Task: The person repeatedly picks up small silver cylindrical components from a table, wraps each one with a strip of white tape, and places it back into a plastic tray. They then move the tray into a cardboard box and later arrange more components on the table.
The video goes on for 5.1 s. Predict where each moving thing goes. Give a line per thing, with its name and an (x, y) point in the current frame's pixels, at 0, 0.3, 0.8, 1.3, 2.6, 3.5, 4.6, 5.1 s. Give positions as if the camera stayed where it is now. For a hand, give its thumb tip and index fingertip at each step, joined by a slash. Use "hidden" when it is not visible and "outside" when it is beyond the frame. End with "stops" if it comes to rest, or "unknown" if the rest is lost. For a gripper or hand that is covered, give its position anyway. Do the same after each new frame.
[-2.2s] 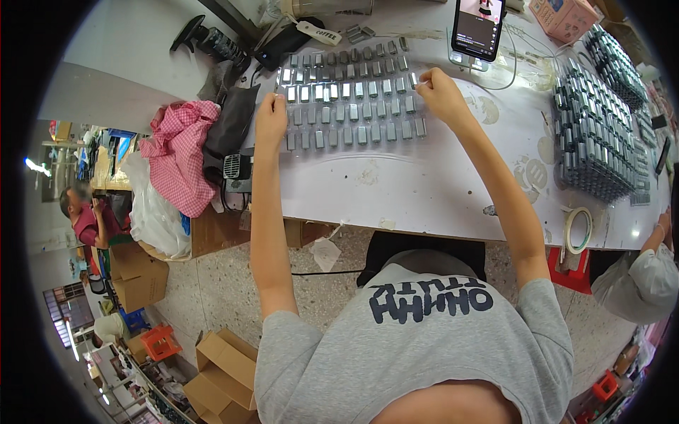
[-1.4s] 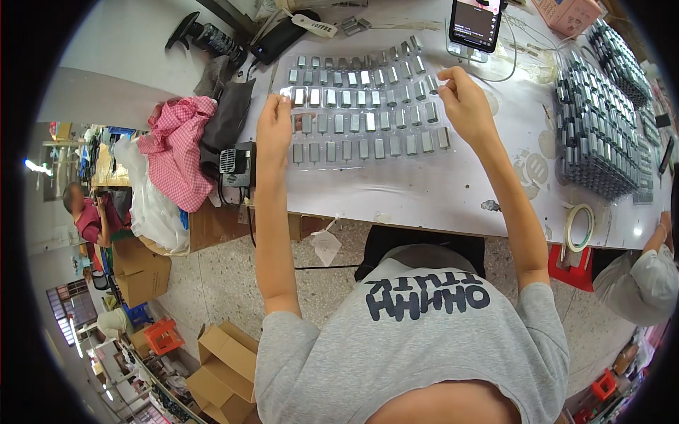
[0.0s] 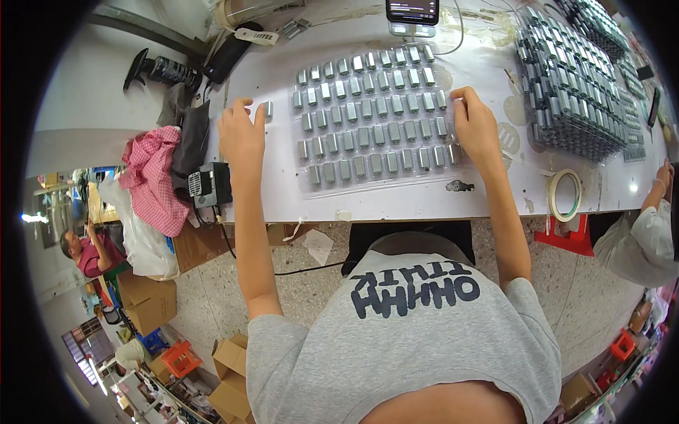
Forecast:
clear plastic tray of silver components: (373, 119) (375, 119) (309, 103) stops
small silver component: (268, 109) (262, 110) (279, 118) (268, 133) (228, 98) (566, 49) hidden hidden
left hand: (259, 106)/(247, 105) (268, 111)/(259, 105) (286, 116)/(278, 110) (277, 131)/(275, 127) (227, 103)/(218, 92) (575, 57)/(568, 50) (301, 27)/(297, 29) (248, 155)/(234, 153)
right hand: (459, 103)/(457, 99) (461, 102)/(457, 100) (450, 72)/(437, 56) (454, 100)/(452, 101) (355, 87)/(357, 82) (340, 85)/(336, 73) (342, 80)/(346, 79) (384, 77)/(384, 71)

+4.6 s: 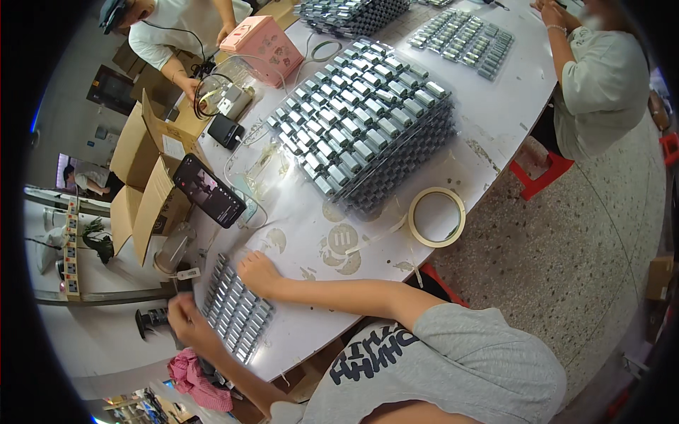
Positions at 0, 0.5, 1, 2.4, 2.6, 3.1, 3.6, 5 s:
left hand: (184, 300)/(186, 297) (238, 346)/(232, 347) (231, 367)/(231, 359) (231, 357)/(226, 356) (231, 356)/(226, 355) (233, 355)/(228, 351) (236, 351)/(226, 348) (241, 317)/(232, 310)
right hand: (245, 276)/(247, 272) (250, 270)/(247, 267) (400, 30)/(378, 34) (394, 27)/(386, 24) (414, 34)/(396, 30) (429, 55)/(405, 54) (327, 287)/(317, 283) (326, 283)/(326, 279)

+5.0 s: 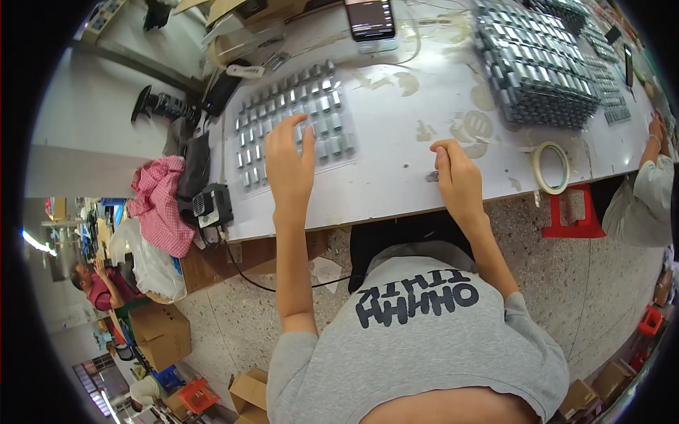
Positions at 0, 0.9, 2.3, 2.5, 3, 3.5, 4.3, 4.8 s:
roll of white tape: (551, 167) (551, 167) (551, 167) (551, 167) (545, 182) (544, 191) (563, 208) (571, 178)
left hand: (305, 132)/(298, 120) (273, 123)/(270, 116) (251, 94)/(250, 93) (369, 113)/(376, 104) (501, 187)/(501, 182) (511, 151)/(513, 145) (473, 195)/(473, 187) (431, 167)/(430, 165)
right hand: (441, 152)/(438, 150) (539, 213)/(539, 213) (597, 176)/(601, 169) (568, 179)/(574, 173) (532, 205)/(541, 198) (534, 213)/(542, 207) (552, 254)/(575, 234) (557, 207)/(573, 197)

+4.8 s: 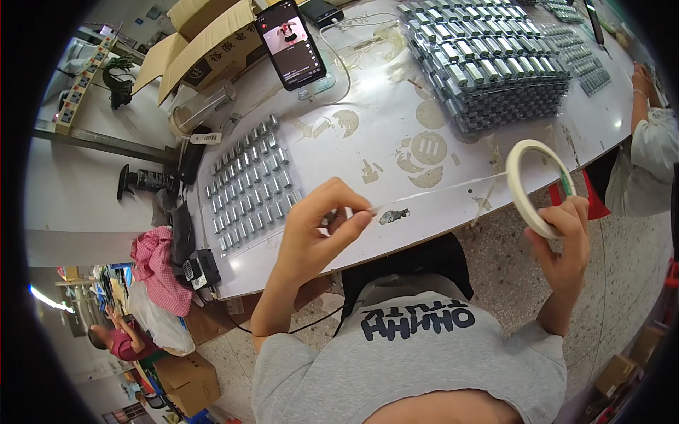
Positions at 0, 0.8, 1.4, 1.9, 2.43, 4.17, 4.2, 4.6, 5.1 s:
roll of white tape: (541, 189) (553, 174) (564, 162) (577, 149) (607, 180) (599, 132) stops
left hand: (365, 217)/(364, 215) (232, 258)/(237, 255) (147, 249)/(154, 250) (119, 222)/(122, 224) (92, 246)/(94, 238) (290, 321)/(285, 315) (295, 321)/(287, 316) (298, 380)/(297, 383) outside
right hand: (527, 229)/(546, 213) (580, 143)/(583, 133) (586, 145)/(591, 146) (594, 146)/(595, 133) (628, 171)/(630, 161) (299, 362)/(273, 306) (293, 366)/(271, 309) (309, 400)/(310, 381) outside

